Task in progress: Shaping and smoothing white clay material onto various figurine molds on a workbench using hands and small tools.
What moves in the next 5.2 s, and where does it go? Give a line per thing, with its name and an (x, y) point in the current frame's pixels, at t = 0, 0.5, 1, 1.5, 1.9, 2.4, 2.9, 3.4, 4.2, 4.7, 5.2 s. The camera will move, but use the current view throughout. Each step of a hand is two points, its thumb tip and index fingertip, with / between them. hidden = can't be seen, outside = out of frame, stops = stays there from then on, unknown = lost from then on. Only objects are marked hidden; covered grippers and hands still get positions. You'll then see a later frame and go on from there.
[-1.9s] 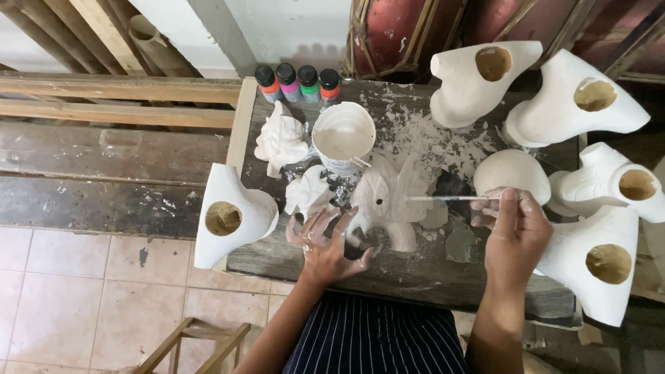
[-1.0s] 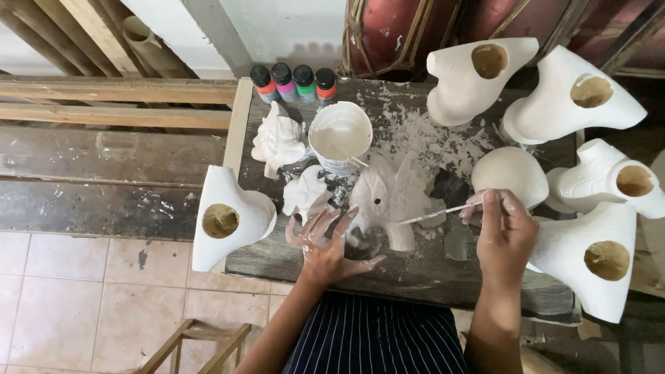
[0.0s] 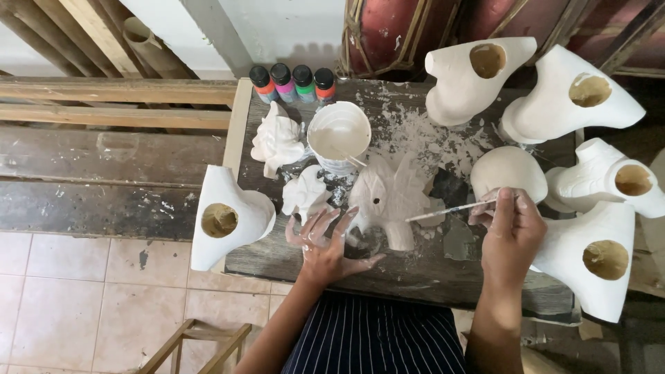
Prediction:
thin paintbrush: (450, 210) (452, 191) (443, 195) (401, 198) (391, 213) (386, 221) (366, 242) (360, 245) (360, 246) (392, 206) (396, 206)
left hand: (385, 259)/(353, 210) (384, 259)/(353, 210) (384, 256)/(349, 209) (359, 252)/(322, 219) (354, 249)/(319, 219) (356, 248)/(320, 217) (360, 248)/(317, 220) (359, 246)/(318, 218) (356, 248)/(321, 216) stops
right hand: (507, 190)/(486, 202) (510, 186)/(491, 192) (500, 181)/(482, 190) (438, 181)/(422, 192) (425, 188)/(412, 203) (414, 199)/(405, 214) (384, 263)/(381, 256) (375, 267)/(370, 265) (383, 240)/(377, 244) (417, 211)/(404, 216) (438, 192)/(421, 204)

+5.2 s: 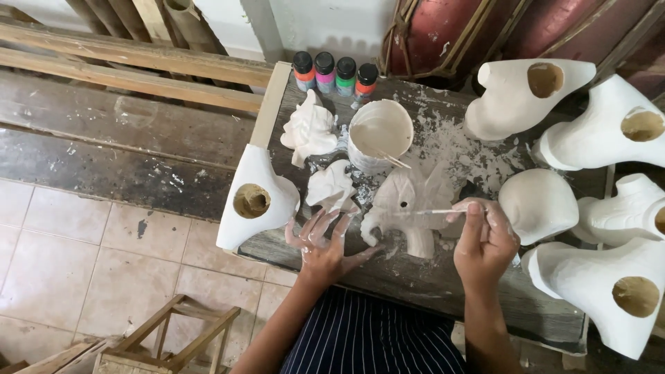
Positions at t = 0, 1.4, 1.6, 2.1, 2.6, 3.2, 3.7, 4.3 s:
thin paintbrush: (429, 212) (462, 228) (466, 242) (471, 247) (477, 246) (477, 244) (448, 250) (470, 258)
left hand: (378, 247)/(353, 212) (384, 248)/(348, 215) (378, 244)/(361, 225) (379, 250)/(358, 223) (381, 253)/(351, 212) (385, 254)/(350, 217) (403, 265)/(382, 220) (403, 262)/(384, 220)
right hand: (477, 204)/(455, 214) (517, 224)/(493, 231) (514, 230)/(491, 237) (529, 238)/(503, 244) (538, 242)/(512, 245) (536, 253)/(513, 249) (483, 283)/(473, 271) (508, 287)/(495, 279)

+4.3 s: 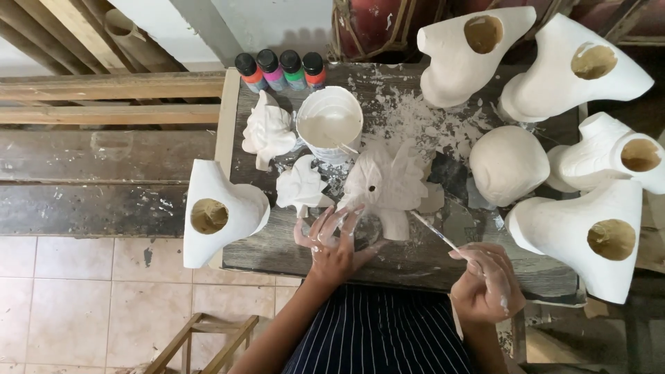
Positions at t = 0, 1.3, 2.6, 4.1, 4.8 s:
thin paintbrush: (439, 234) (433, 181) (439, 190) (442, 185) (443, 176)
right hand: (479, 257)/(465, 251) (491, 181)/(467, 185) (496, 170)/(471, 182) (507, 168)/(479, 179) (505, 169)/(479, 177)

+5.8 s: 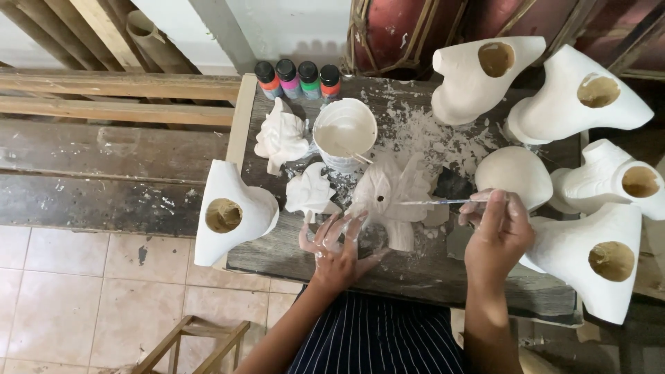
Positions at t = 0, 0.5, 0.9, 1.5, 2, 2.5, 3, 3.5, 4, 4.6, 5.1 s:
thin paintbrush: (439, 202) (422, 209) (421, 200) (413, 201) (411, 199) (398, 189) (390, 191) (389, 208) (394, 187) (411, 140) (350, 125)
right hand: (494, 194)/(469, 200) (475, 184)/(452, 196) (475, 183)/(453, 193) (460, 176)/(441, 187) (454, 172)/(437, 185) (441, 172)/(425, 183) (432, 171)/(419, 183) (415, 175)/(406, 197) (423, 174)/(411, 190) (478, 140)/(458, 138) (431, 135)/(420, 129)

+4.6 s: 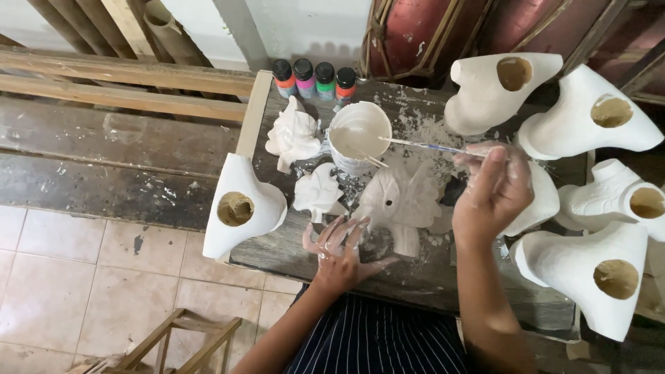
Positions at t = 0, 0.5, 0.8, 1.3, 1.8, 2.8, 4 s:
thin paintbrush: (428, 146) (367, 128) (367, 128) (365, 130) (395, 130) (422, 145) (455, 191)
left hand: (397, 256)/(366, 217) (397, 263)/(375, 227) (403, 264)/(378, 224) (399, 262)/(375, 224) (396, 265)/(369, 222) (397, 263)/(372, 221) (389, 253)/(397, 261)
right hand: (495, 150)/(474, 147) (446, 142)/(435, 136) (433, 138)/(432, 119) (384, 124)/(387, 115) (424, 120)/(433, 122) (476, 144)/(466, 146) (512, 198)/(500, 199)

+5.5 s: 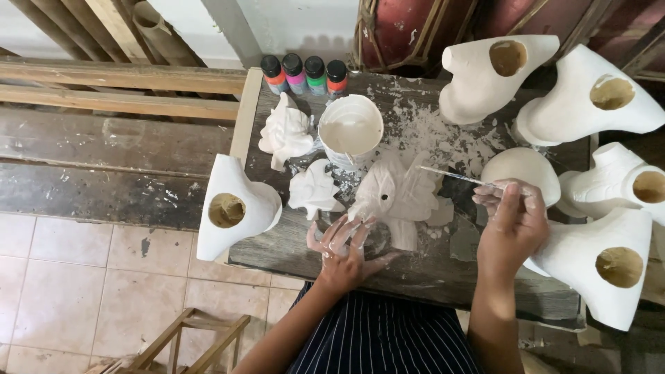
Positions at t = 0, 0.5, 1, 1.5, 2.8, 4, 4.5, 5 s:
thin paintbrush: (461, 178) (450, 185) (454, 204) (457, 194) (465, 183) (348, 115) stops
left hand: (398, 261)/(363, 232) (395, 260)/(359, 247) (397, 259)/(367, 231) (400, 256)/(361, 252) (397, 262)/(362, 247) (395, 257)/(377, 227) (395, 250)/(382, 225) (405, 251)/(405, 229)
right hand: (513, 186)/(498, 186) (507, 188)/(492, 193) (511, 194)/(494, 202) (516, 196)/(499, 197) (519, 191)/(500, 194) (418, 134)/(409, 125) (393, 156)/(386, 147) (416, 159)/(405, 149)

